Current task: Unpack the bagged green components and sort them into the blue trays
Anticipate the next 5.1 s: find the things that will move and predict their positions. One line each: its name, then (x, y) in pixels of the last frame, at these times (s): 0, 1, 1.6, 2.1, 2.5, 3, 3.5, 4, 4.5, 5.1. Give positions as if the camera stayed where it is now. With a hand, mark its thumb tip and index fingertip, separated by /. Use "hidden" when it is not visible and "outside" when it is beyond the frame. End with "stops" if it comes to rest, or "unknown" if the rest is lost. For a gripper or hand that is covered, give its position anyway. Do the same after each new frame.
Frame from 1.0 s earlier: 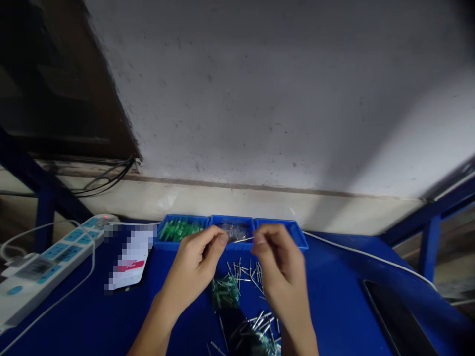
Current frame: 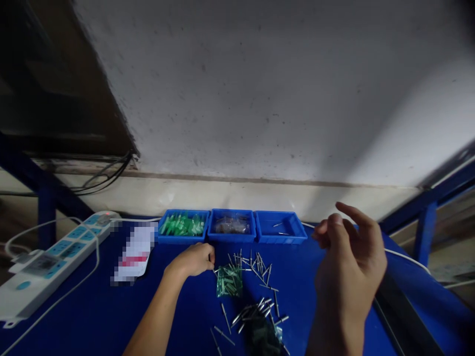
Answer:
metal pin: (215, 271) (229, 232) (230, 231) (233, 230) (232, 234) (234, 232) (238, 231) (290, 214) hidden hidden
metal pin: hidden hidden hidden hidden hidden hidden hidden (222, 259) (224, 253) (229, 230)
left hand: (210, 268)/(214, 266) (220, 227)/(222, 230) (221, 226)/(222, 234) (227, 232)/(224, 233) (230, 235)/(228, 236) (226, 227)/(227, 237) (227, 229)/(225, 229) (217, 257)/(221, 255) (216, 252)/(217, 257) (219, 230)/(220, 232)
right hand: (336, 216)/(341, 205) (237, 236)/(237, 248) (241, 235)/(241, 239) (239, 232)/(238, 234) (242, 230)/(242, 246) (241, 233)/(241, 238) (249, 224)/(246, 237) (298, 215)/(302, 208) (282, 217)/(280, 220) (242, 225)/(241, 235)

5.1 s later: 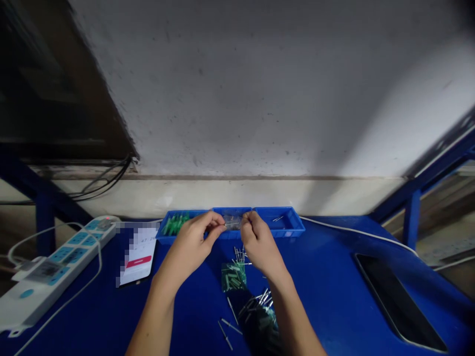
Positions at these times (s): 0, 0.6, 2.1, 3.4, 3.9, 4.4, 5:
metal pin: (232, 224) (233, 228) (236, 229) (236, 226) (232, 224) (236, 231) (291, 231)
left hand: (223, 225)/(224, 228) (230, 227)/(230, 227) (230, 219)/(228, 241) (230, 222)/(227, 236) (219, 221)/(218, 222) (226, 227)/(227, 225) (225, 264)/(224, 260)
right hand: (244, 219)/(244, 228) (240, 220)/(244, 239) (242, 227)/(246, 243) (246, 227)/(247, 238) (245, 228)/(242, 235) (249, 230)/(248, 242) (298, 234)/(294, 239)

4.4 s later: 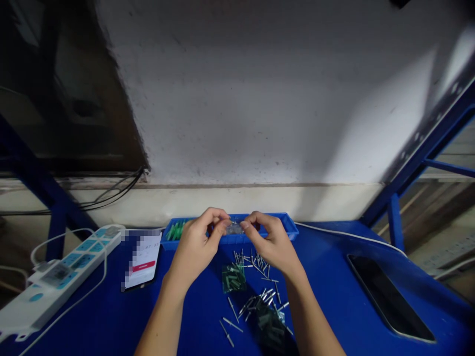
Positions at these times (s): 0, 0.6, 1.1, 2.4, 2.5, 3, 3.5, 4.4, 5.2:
clear bag of green components: (234, 279) (234, 279) (240, 270) (237, 266) (232, 270) (249, 259) (239, 268) (236, 276) (245, 268)
metal pin: (235, 223) (285, 231) hidden hidden hidden hidden hidden hidden hidden
left hand: (226, 220)/(226, 220) (225, 265)/(225, 263) (232, 271)/(231, 272) (229, 270)/(229, 264) (227, 271)/(226, 264) (234, 270)/(236, 269) (228, 267)/(229, 263) (229, 268)/(237, 266) (230, 270)/(236, 272)
right hand: (245, 222)/(244, 233) (291, 234)/(287, 239) (251, 258)/(247, 261) (246, 272)/(246, 252) (245, 277)/(242, 259) (258, 262)/(256, 254) (255, 274)/(243, 270) (250, 289)/(237, 280) (247, 273)/(245, 264)

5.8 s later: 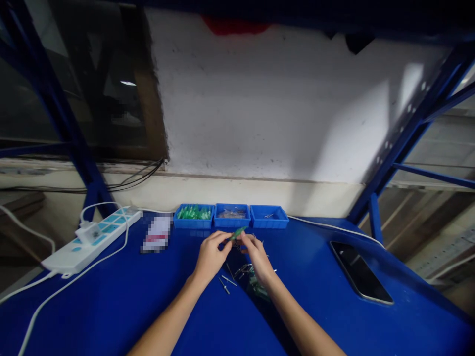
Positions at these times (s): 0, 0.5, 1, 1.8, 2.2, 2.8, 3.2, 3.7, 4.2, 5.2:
clear bag of green components: (236, 235) (232, 245) (242, 241) (234, 236) (242, 240) (231, 238) (241, 240) (229, 247) (230, 247) (225, 251)
left hand: (231, 241)/(236, 238) (225, 231)/(231, 241) (236, 243)/(242, 240) (228, 232)/(230, 230) (242, 251)/(249, 247) (225, 231)/(231, 236) (238, 249)/(245, 243) (226, 244)/(230, 247) (220, 257)/(229, 250) (216, 256)/(221, 253)
right hand: (241, 235)/(235, 238) (240, 253)/(228, 238) (246, 231)/(233, 242) (242, 248)/(233, 241) (247, 232)/(241, 242) (240, 249)/(229, 239) (247, 232)/(239, 245) (241, 258)/(226, 244) (235, 243)/(231, 251) (228, 251)/(223, 255)

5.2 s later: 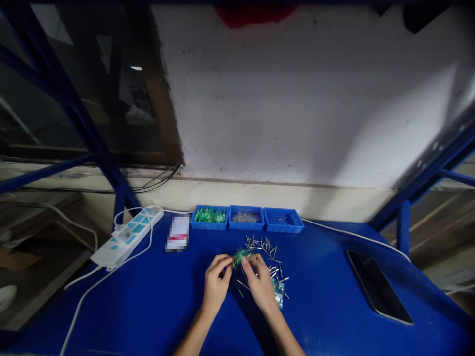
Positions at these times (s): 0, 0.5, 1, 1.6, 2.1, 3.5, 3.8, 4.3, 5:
clear bag of green components: (240, 258) (234, 263) (240, 257) (229, 258) (239, 262) (238, 260) (229, 264) (186, 209) hidden
left hand: (231, 263)/(235, 259) (226, 258)/(232, 257) (235, 271)/(244, 267) (229, 258)/(231, 257) (229, 272)/(241, 263) (228, 267)/(234, 263) (225, 266)/(227, 260) (185, 210)/(185, 208) (200, 214)/(197, 210)
right hand: (242, 260)/(238, 262) (248, 273)/(236, 260) (246, 263)/(240, 260) (249, 278)/(237, 265) (244, 263)/(238, 267) (245, 271)/(237, 258) (245, 279)/(232, 264) (229, 280)/(221, 278) (243, 263)/(236, 263)

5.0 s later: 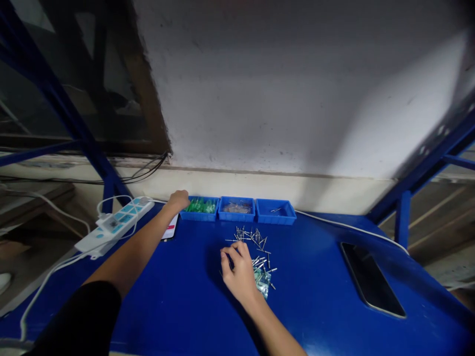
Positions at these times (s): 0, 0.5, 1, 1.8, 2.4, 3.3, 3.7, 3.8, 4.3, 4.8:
second clear bag of green components: (262, 282) (262, 282) (262, 282) (246, 255) hidden hidden hidden hidden (240, 243) (236, 237)
pile of metal pins: (255, 250) (255, 250) (242, 253) (244, 249) (239, 253) (229, 260) stops
left hand: (190, 205)/(187, 201) (198, 206)/(192, 207) (239, 293)/(231, 245) (249, 244)/(250, 235) (235, 237)/(240, 236) (225, 230)/(233, 234) (229, 233)/(235, 238) (231, 235)/(237, 240) (243, 251)/(243, 258) (234, 240)/(237, 239)
right hand: (227, 253)/(220, 253) (241, 241)/(236, 242) (245, 239)/(245, 230) (240, 268)/(241, 227) (230, 257)/(225, 232) (248, 226)/(255, 223) (258, 223)/(252, 229) (261, 223)/(253, 230) (247, 233)/(243, 238) (236, 236)/(240, 236)

